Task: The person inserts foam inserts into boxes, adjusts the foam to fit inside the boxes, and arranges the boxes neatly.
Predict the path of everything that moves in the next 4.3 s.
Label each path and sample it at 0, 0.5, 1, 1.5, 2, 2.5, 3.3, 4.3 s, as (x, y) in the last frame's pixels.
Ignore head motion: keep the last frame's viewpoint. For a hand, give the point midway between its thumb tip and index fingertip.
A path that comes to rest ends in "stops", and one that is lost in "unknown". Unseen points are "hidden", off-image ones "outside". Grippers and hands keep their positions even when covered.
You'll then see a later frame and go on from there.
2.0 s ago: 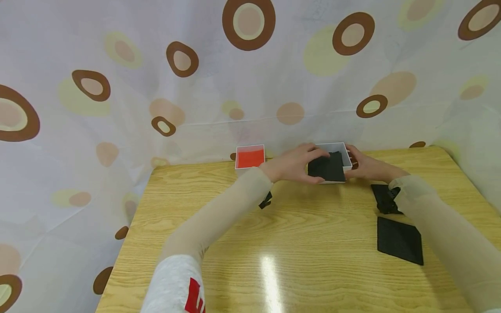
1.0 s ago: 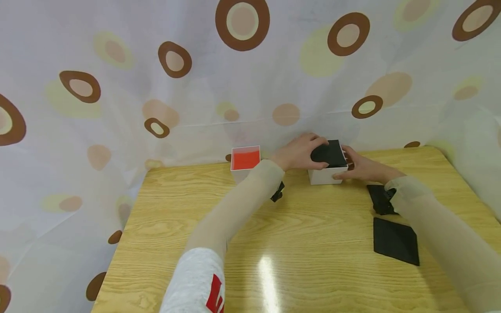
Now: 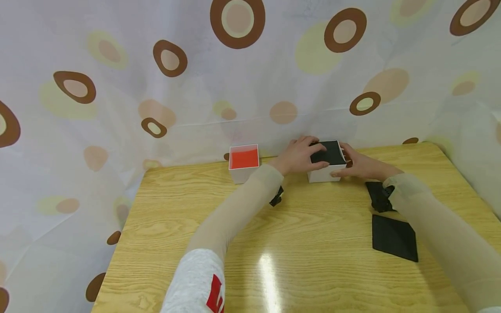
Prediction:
left hand: (329, 158) (333, 167) (331, 169) (334, 169) (336, 170) (337, 171) (316, 153) (322, 157)

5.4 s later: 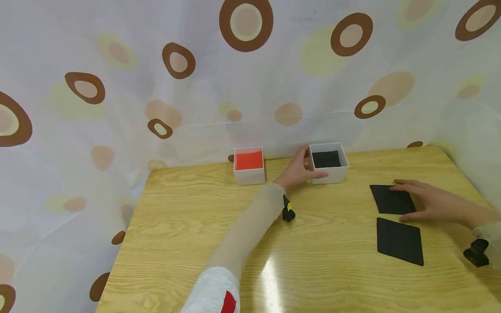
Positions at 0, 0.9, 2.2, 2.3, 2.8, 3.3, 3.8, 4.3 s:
black foam square: (392, 199) (393, 199) (354, 155) (349, 153) (332, 153) stops
right hand: (395, 203) (395, 203) (356, 162) (351, 159) (335, 156) (331, 159) stops

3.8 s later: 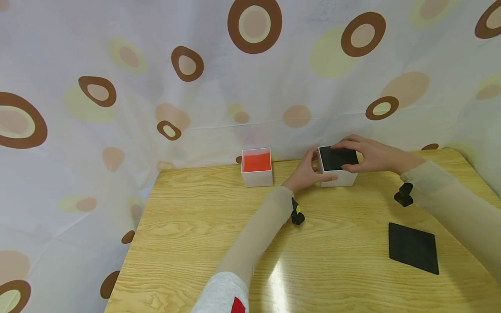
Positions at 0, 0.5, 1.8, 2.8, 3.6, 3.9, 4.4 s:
right hand: (340, 159) (340, 159) (339, 173) (336, 174) (331, 175) (332, 176) (339, 174)

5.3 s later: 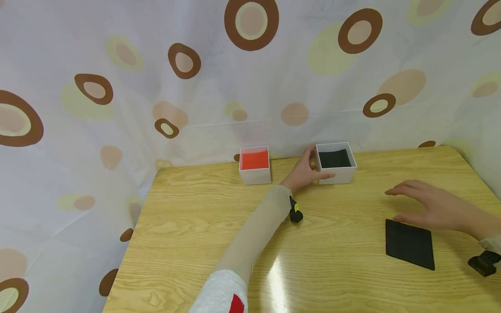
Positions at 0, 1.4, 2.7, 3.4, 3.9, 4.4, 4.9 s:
black foam square: (409, 244) (397, 227) (394, 223) (389, 203) (376, 183) (364, 165) (349, 155)
right hand: (389, 206) (389, 225) (400, 222) (399, 205) (388, 186) (375, 169) (362, 159)

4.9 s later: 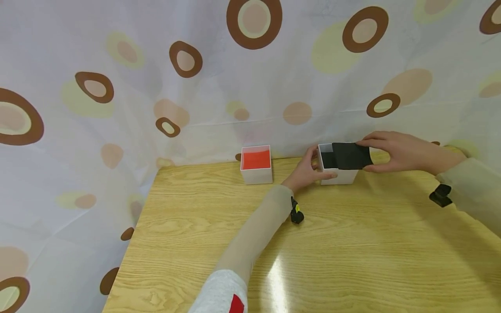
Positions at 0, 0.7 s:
black foam square: (352, 156) (339, 155)
right hand: (365, 159) (350, 158)

